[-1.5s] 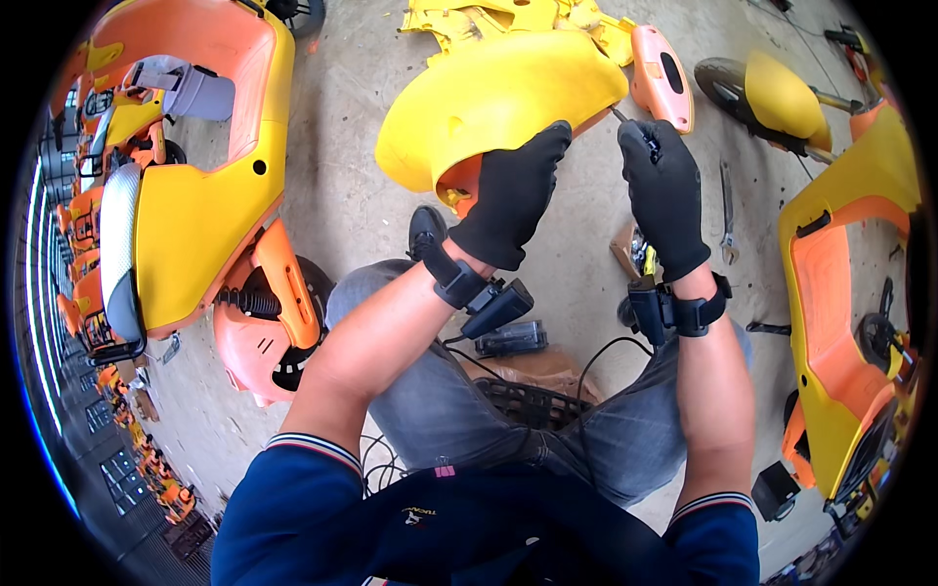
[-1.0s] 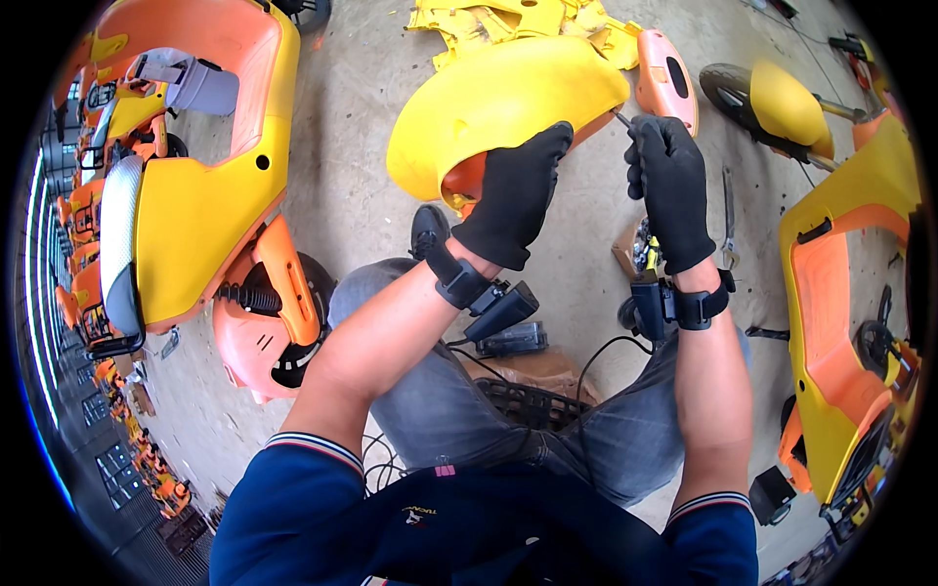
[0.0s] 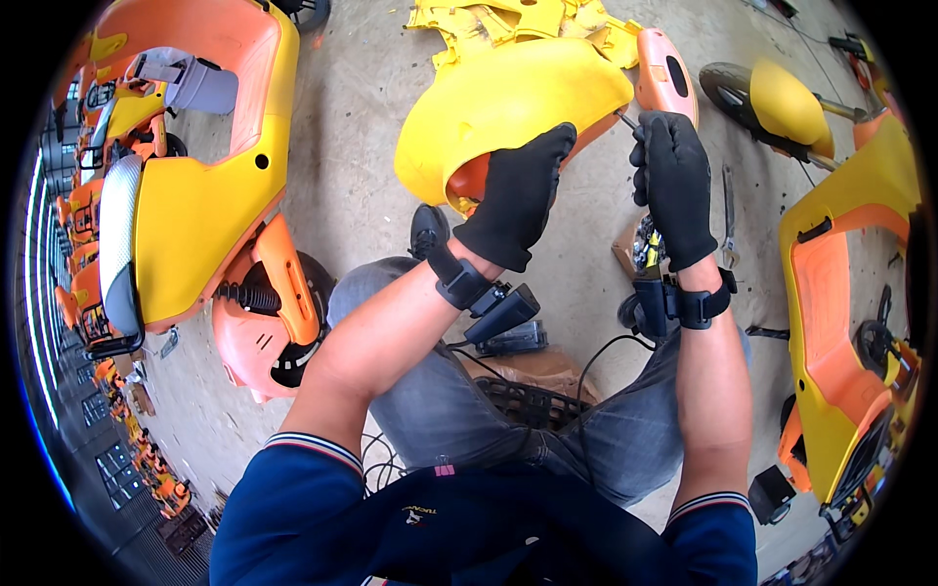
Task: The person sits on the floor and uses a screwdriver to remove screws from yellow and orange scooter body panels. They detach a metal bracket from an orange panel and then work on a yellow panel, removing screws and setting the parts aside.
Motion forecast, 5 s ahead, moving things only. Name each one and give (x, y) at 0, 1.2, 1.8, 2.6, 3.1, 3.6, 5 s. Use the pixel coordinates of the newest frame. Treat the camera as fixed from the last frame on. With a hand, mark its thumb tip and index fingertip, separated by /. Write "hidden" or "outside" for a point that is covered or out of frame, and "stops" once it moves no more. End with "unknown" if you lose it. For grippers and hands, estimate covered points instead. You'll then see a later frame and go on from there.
orange scooter panel with silver bracket: (471, 179) (590, 133) stops
left hand: (566, 134)/(569, 154) (571, 146)/(575, 130) (571, 137)/(578, 139) (567, 150)/(571, 128) (567, 134)/(573, 121) stops
right hand: (648, 123)/(642, 135) (645, 126)/(651, 120) (644, 127)/(652, 117) (641, 127)/(645, 120) (645, 125)/(645, 116) (646, 119)/(645, 112) (657, 117)/(652, 104)

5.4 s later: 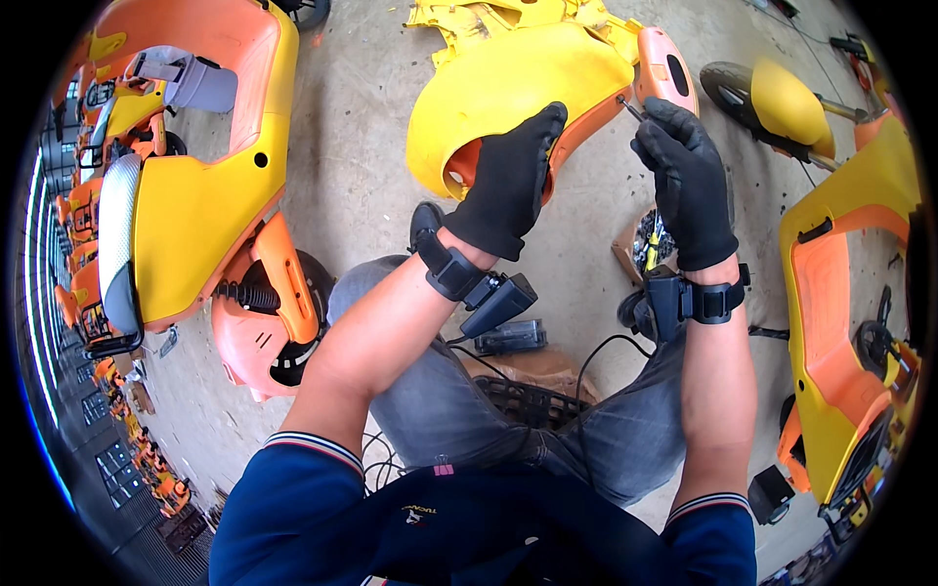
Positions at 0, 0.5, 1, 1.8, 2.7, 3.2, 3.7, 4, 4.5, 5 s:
yellow plastic scooter cover: (513, 85) (509, 84) (505, 82) (505, 82) (505, 78) (526, 84) (545, 89) (535, 58) (511, 84) (581, 171)
orange scooter panel with silver bracket: (583, 127) (581, 130) (577, 127) (577, 125) (575, 125) (585, 141) (587, 160) (582, 160) (645, 153) (682, 139)
small dark-handled screwdriver: (639, 114) (635, 121) (639, 117) (635, 113) (654, 113) (676, 113) (670, 125) (667, 137) (716, 134) hidden
left hand: (560, 139)/(563, 119) (557, 134)/(562, 118) (558, 128)/(560, 116) (549, 114)/(559, 111) (552, 128)/(556, 109) (553, 152)/(566, 125) (565, 163)/(576, 131) (505, 83)/(526, 72) (501, 98)/(511, 90) (568, 169)/(573, 170)
right hand: (655, 121)/(646, 109) (653, 120)/(639, 118) (638, 133)/(643, 113) (651, 121)/(639, 108) (669, 119)/(650, 112) (664, 109)/(654, 98) (638, 129)/(642, 124) (638, 149)/(647, 151) (693, 135)/(699, 140) (737, 132)/(737, 128)

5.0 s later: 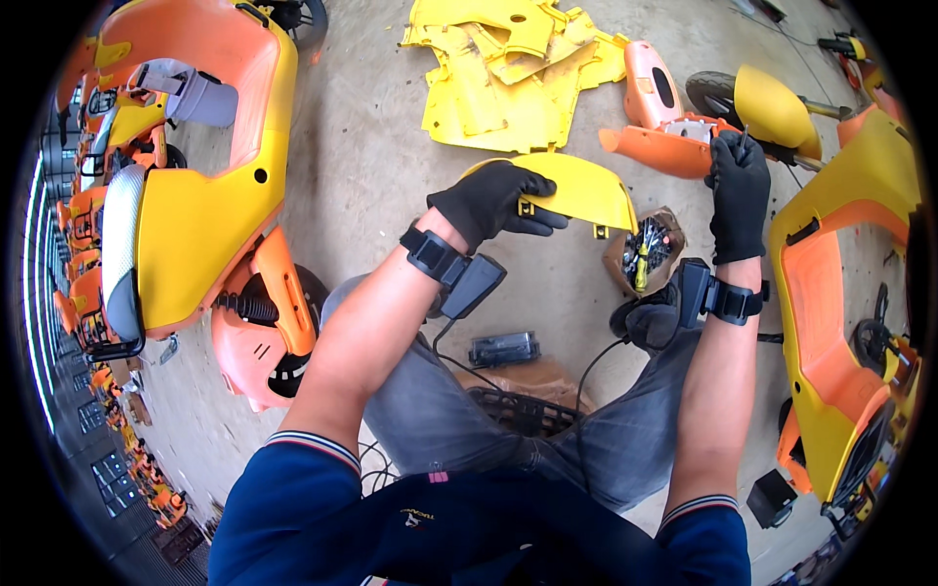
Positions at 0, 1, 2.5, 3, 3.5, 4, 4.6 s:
yellow plastic scooter cover: (564, 183) (492, 49) (492, 49) (492, 49) hidden hidden hidden
orange scooter panel with silver bracket: (664, 149) (610, 101) (587, 265) (570, 148) (574, 111) (578, 112) (550, 75)
small dark-handled screwdriver: hidden hidden (692, 169) (689, 157) (687, 147) (706, 144) (700, 125)
left hand: (553, 183)/(560, 184) (526, 108)/(516, 131) (591, 248)/(597, 228) (533, 132)/(536, 134) (507, 96)/(533, 94) (528, 123)/(551, 132) (508, 103)/(532, 97)
right hand: (718, 139)/(718, 135) (727, 130)/(724, 128) (656, 184)/(656, 177) (691, 130)/(687, 134) (658, 148)/(664, 141) (682, 137)/(687, 133) (693, 138)/(693, 116)

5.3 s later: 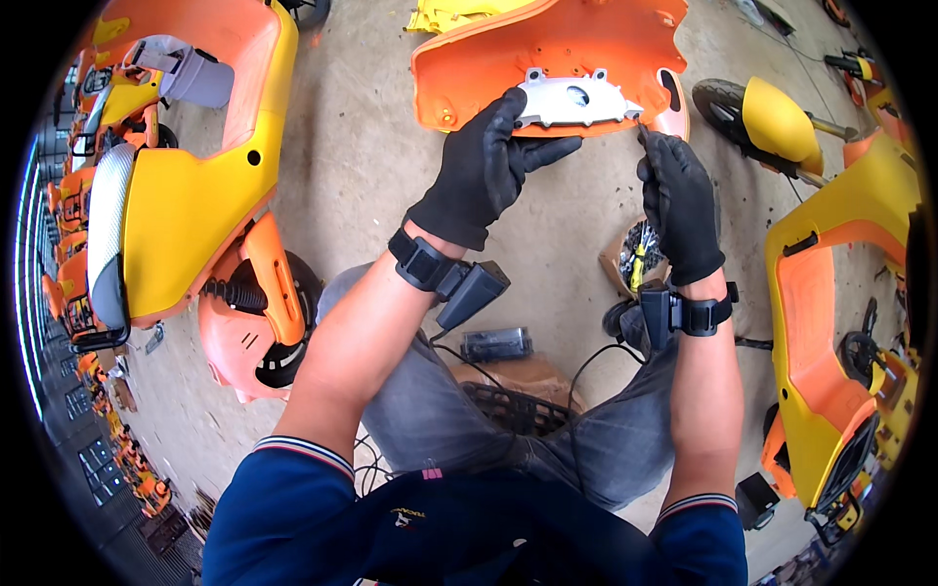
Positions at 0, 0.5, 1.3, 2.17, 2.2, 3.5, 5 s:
small dark-handled screwdriver: (645, 138) (655, 142) (652, 133) (660, 119) (663, 121) (655, 123) (659, 130)
left hand: (509, 94)/(540, 88) (520, 94)/(546, 85) (518, 99)/(542, 86) (522, 103)/(549, 86) (525, 106)/(550, 87) (527, 106)/(553, 90) (530, 108)/(562, 102)
right hand: (654, 143)/(646, 154) (672, 143)/(643, 142) (657, 141)/(656, 139) (677, 128)/(664, 135) (683, 129)/(666, 135) (664, 135)/(666, 137) (674, 135)/(671, 142)

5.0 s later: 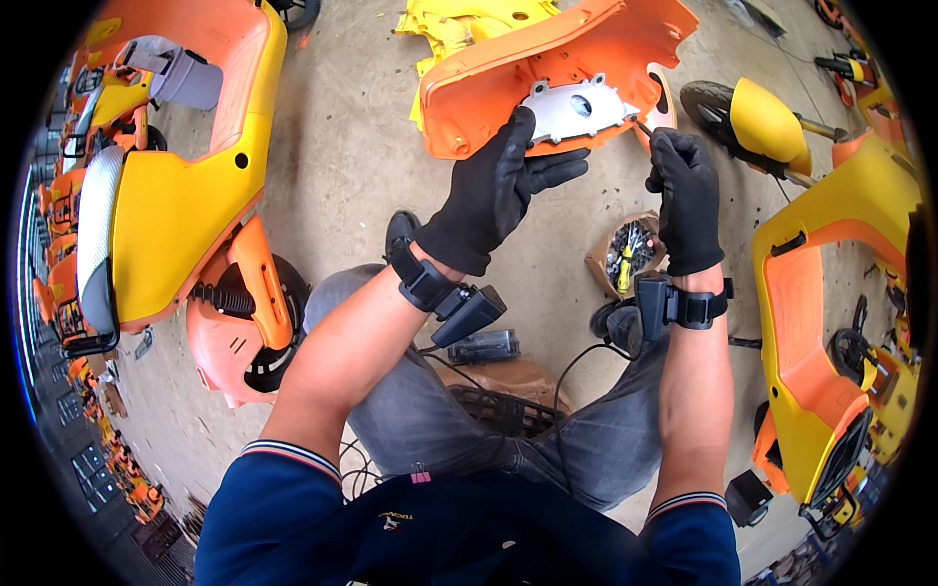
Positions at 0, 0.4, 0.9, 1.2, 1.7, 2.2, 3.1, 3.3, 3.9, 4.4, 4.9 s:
orange scooter panel with silver bracket: (554, 73) (554, 72) (555, 73) (555, 72) (554, 72) (554, 73) (555, 71) (554, 69) (554, 68) (548, 66) (532, 61)
small dark-handled screwdriver: (646, 132) (653, 141) (652, 134) (649, 131) (651, 136) (655, 146) (648, 132) (647, 132) (644, 132) (650, 140) (656, 158)
right hand: (662, 137)/(658, 144) (671, 135)/(646, 148) (670, 129)/(652, 141) (665, 134)/(654, 138) (670, 136)/(654, 141) (662, 139)/(651, 144) (664, 136)/(652, 130) (660, 140)/(651, 133) (662, 139)/(653, 134) (665, 148)/(654, 146) (665, 167)/(661, 171)

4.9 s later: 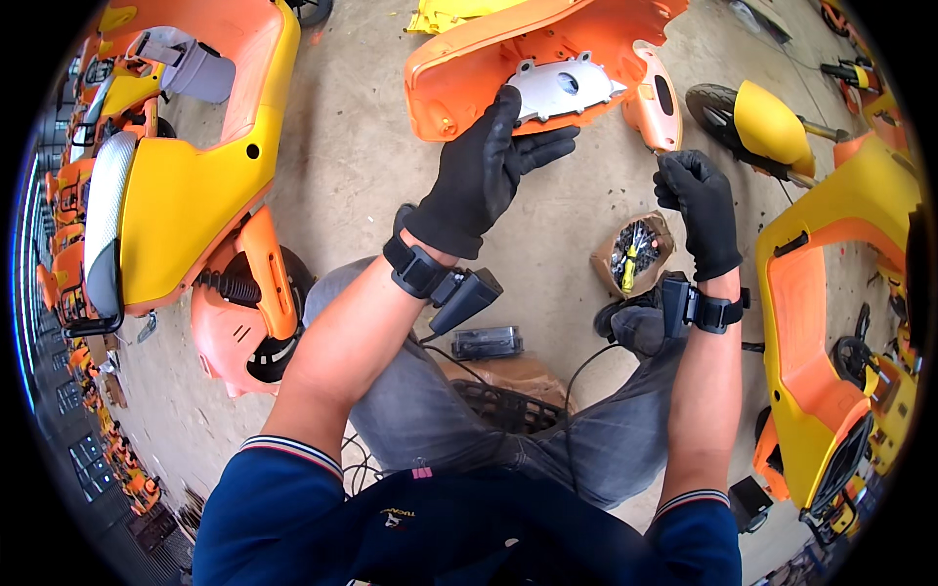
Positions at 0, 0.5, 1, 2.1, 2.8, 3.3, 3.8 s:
orange scooter panel with silver bracket: (539, 56) (545, 66) (538, 75) (585, 103) stops
small dark-handled screwdriver: (660, 154) (665, 186) hidden (639, 132) stops
left hand: (525, 128)/(521, 67) (536, 142)/(545, 85) (535, 139)/(527, 78) (556, 134)/(580, 127) (562, 134)/(581, 123) stops
right hand: (668, 162)/(664, 166) (671, 193)/(669, 195) (671, 197)/(672, 190) (659, 142)/(644, 141) (655, 139)/(647, 139) stops

